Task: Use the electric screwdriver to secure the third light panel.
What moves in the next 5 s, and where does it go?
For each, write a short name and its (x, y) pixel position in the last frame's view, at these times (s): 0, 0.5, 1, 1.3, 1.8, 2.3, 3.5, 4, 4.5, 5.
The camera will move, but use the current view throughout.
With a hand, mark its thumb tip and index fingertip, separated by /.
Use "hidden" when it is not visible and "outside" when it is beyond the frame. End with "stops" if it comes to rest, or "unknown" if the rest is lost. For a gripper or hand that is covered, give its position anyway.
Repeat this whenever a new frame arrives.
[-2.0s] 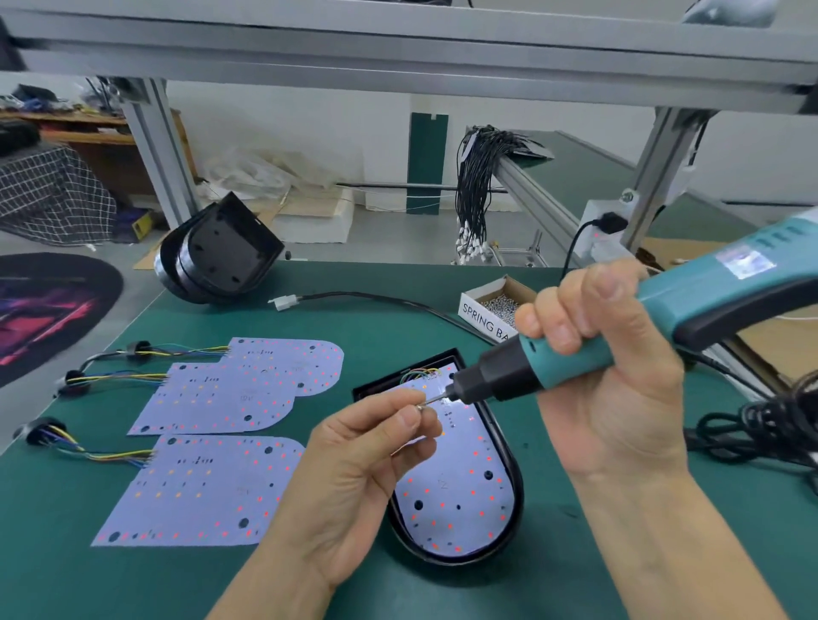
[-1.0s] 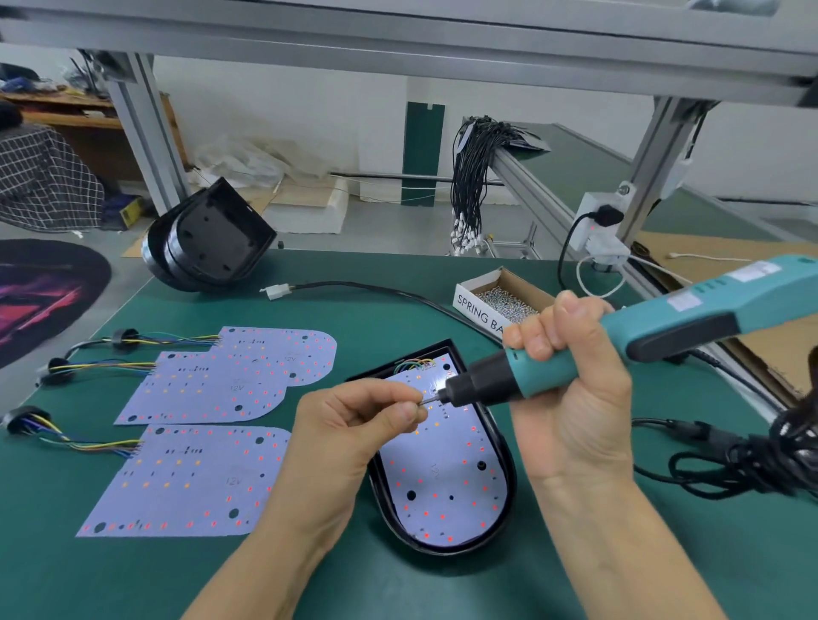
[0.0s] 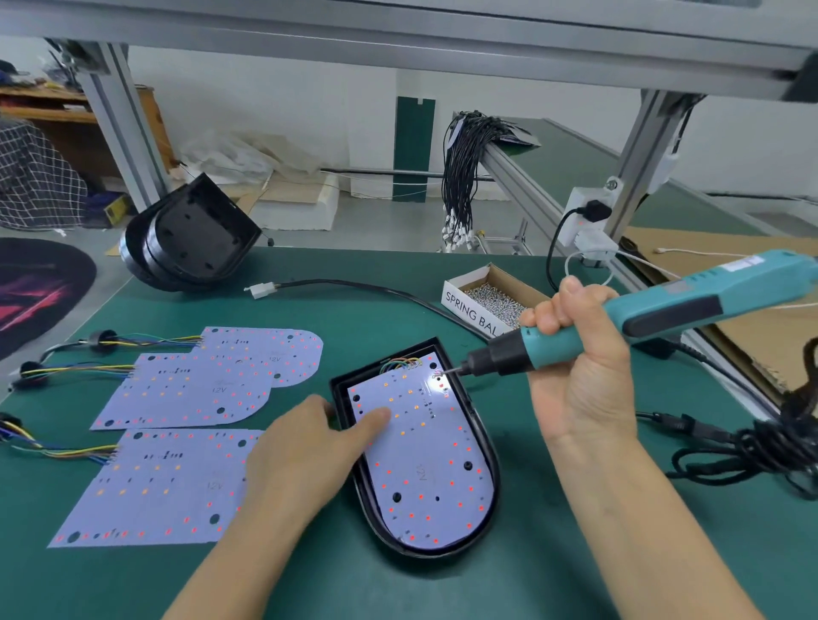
teal electric screwdriver: (639, 320) (622, 306) (593, 300) (576, 284) (555, 268) (600, 230) (517, 267) (449, 278) (578, 258) (520, 400)
black lamp with LED panel fitted: (419, 450) (434, 445) (434, 445) (433, 445) (433, 446) (429, 450) (409, 453) (425, 455) (421, 450) (330, 350)
small silver screw: (437, 376) (464, 382) (460, 380) (457, 384) hidden hidden hidden hidden hidden hidden
left hand: (384, 409)/(345, 430) (407, 409)/(403, 395) (408, 407)/(404, 392) (409, 406)/(405, 394) (409, 408)/(403, 396) (404, 415)/(402, 397) (355, 397)/(350, 375) (384, 402)/(366, 401) (386, 406)/(363, 394) (291, 301)/(310, 258)
right hand: (560, 280)/(595, 323) (533, 292)/(568, 321) (514, 293)/(547, 316) (497, 291)/(526, 311) (491, 288)/(507, 303) (614, 210)/(561, 229) (537, 252)/(469, 275) (390, 289)/(410, 303) (616, 202)/(560, 245) (491, 373)/(519, 402)

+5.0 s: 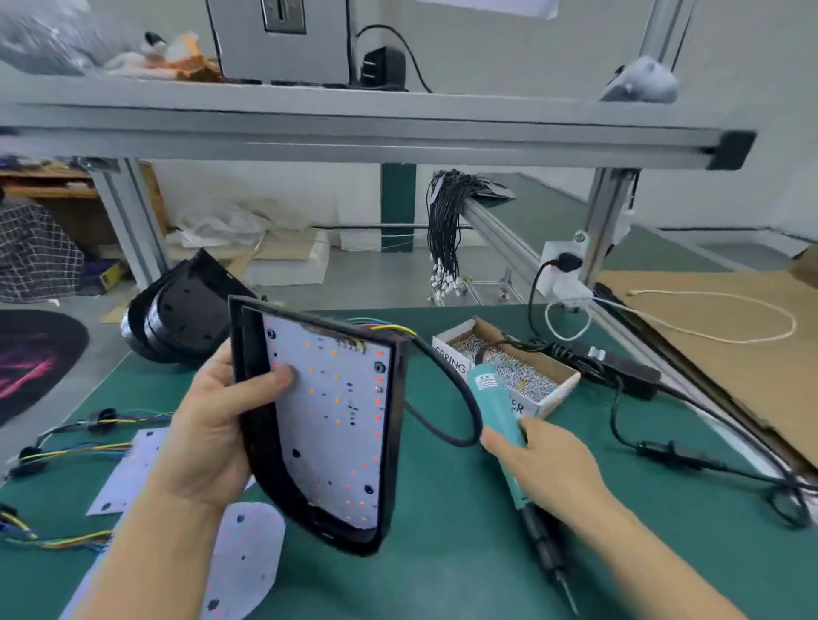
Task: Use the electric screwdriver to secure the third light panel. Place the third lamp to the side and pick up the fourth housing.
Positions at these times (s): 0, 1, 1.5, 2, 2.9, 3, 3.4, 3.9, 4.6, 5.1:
teal electric screwdriver: (511, 454) (497, 437) stops
black lamp with LED panel fitted: (326, 419) (591, 318) outside outside outside outside outside outside hidden hidden
black lamp housing: (202, 300) (202, 300) (202, 300) (202, 300) (202, 300) (202, 300) (202, 300) (202, 300) (198, 301) (341, 441)
left hand: (288, 378)/(305, 339) (621, 313)/(604, 319) outside outside (815, 468)/(792, 432) (769, 464)/(748, 417) (565, 457)/(545, 402) (365, 442)/(350, 394) (179, 358)/(189, 354) (332, 562)/(324, 548)
right hand: (482, 428)/(511, 455) (678, 369)/(678, 344) outside outside outside outside (592, 437)/(597, 404) (417, 454)/(422, 404) (399, 469)/(433, 508) (386, 411)/(410, 361)

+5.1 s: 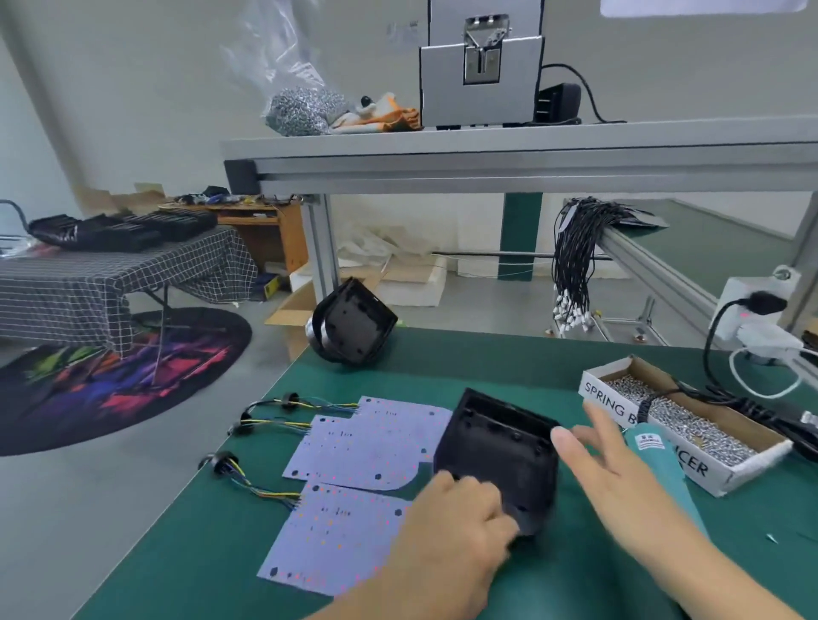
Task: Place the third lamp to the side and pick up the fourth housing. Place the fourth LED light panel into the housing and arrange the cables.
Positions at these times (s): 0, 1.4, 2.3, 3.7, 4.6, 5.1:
black lamp housing: (498, 460) (534, 589) (534, 589) hidden (455, 472) (483, 453)
LED light panel with cable: (339, 539) (402, 583) outside outside outside outside
left hand: (486, 581)/(479, 564) (422, 324)/(453, 326) (417, 477)/(434, 466) unknown
right hand: (550, 439)/(572, 391) (367, 392)/(351, 377) (784, 397)/(747, 405) (478, 427)/(476, 423) (587, 351)/(571, 349) (538, 392)/(535, 406)

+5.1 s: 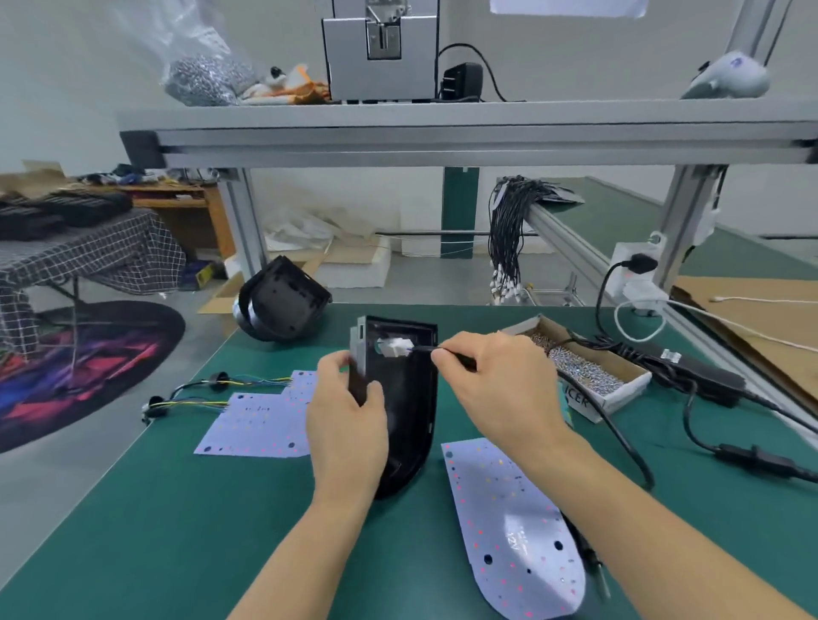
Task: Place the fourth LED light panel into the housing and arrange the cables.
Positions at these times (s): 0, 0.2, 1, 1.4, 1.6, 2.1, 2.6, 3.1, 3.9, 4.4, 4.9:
black lamp housing: (396, 403) (411, 394) (377, 397) (438, 430) (401, 401) (414, 429) (483, 418) (406, 355) (424, 362) (475, 376) (475, 360)
LED light panel with cable: (514, 527) (514, 527) (513, 532) (513, 534) (499, 545) (482, 553) (464, 566) (375, 583) (497, 523) (504, 509) (502, 511)
left hand: (370, 380)/(362, 355) (386, 385)/(367, 321) (341, 425)/(329, 403) (422, 361)/(416, 331) (361, 369)/(362, 360) (373, 391)/(378, 373) (451, 372)/(462, 350) (363, 342)/(356, 332) (383, 333)/(382, 317) (453, 352)/(458, 319) (467, 392)/(468, 312)

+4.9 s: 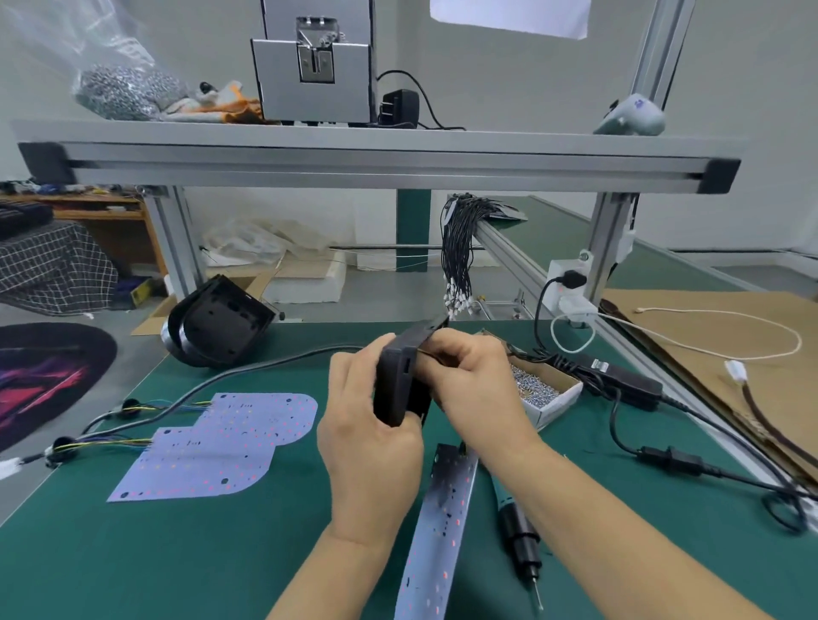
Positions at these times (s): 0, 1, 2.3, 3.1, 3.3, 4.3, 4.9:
black lamp housing: (406, 384) (387, 429) (387, 449) (390, 505) (391, 498) (397, 469) (410, 488)
LED light panel with cable: (435, 537) (431, 536) (402, 482) (407, 440) (407, 436) (399, 470) (412, 488)
left hand: (400, 417)/(400, 335) (374, 436)/(380, 358) (370, 414)/(369, 406) (324, 390)/(393, 388) (337, 393)/(394, 391) (379, 394)/(388, 400) (405, 438)/(402, 416)
right hand: (404, 360)/(390, 352) (382, 391)/(374, 395) (377, 541)/(382, 467) (449, 442)/(432, 424) (452, 440)/(438, 422) (419, 445)/(472, 439) (423, 421)/(427, 407)

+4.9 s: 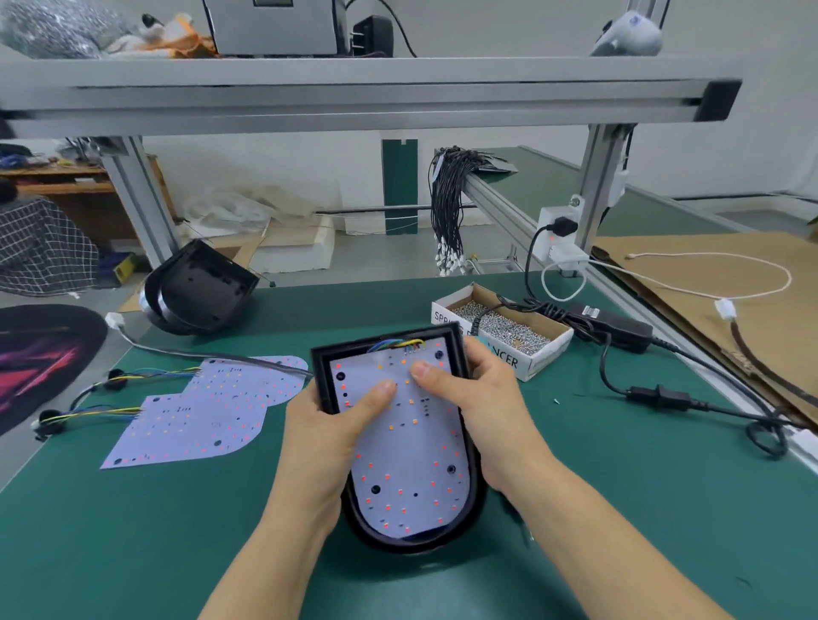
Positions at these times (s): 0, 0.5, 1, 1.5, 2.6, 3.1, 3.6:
black lamp housing: (400, 437) (399, 449) (376, 458) (392, 483) (414, 474) (406, 475) (405, 475)
LED light panel with cable: (403, 437) (398, 448) (377, 455) (390, 481) (413, 476) (409, 475) (402, 470)
left hand: (392, 388)/(390, 368) (370, 375)/(375, 370) (370, 414)/(370, 379) (379, 425)/(394, 372) (411, 382)/(416, 378) (393, 382)/(399, 377) (410, 386)/(344, 393)
right hand: (411, 372)/(415, 358) (420, 377)/(410, 365) (397, 414)/(389, 369) (385, 351)/(355, 352) unknown

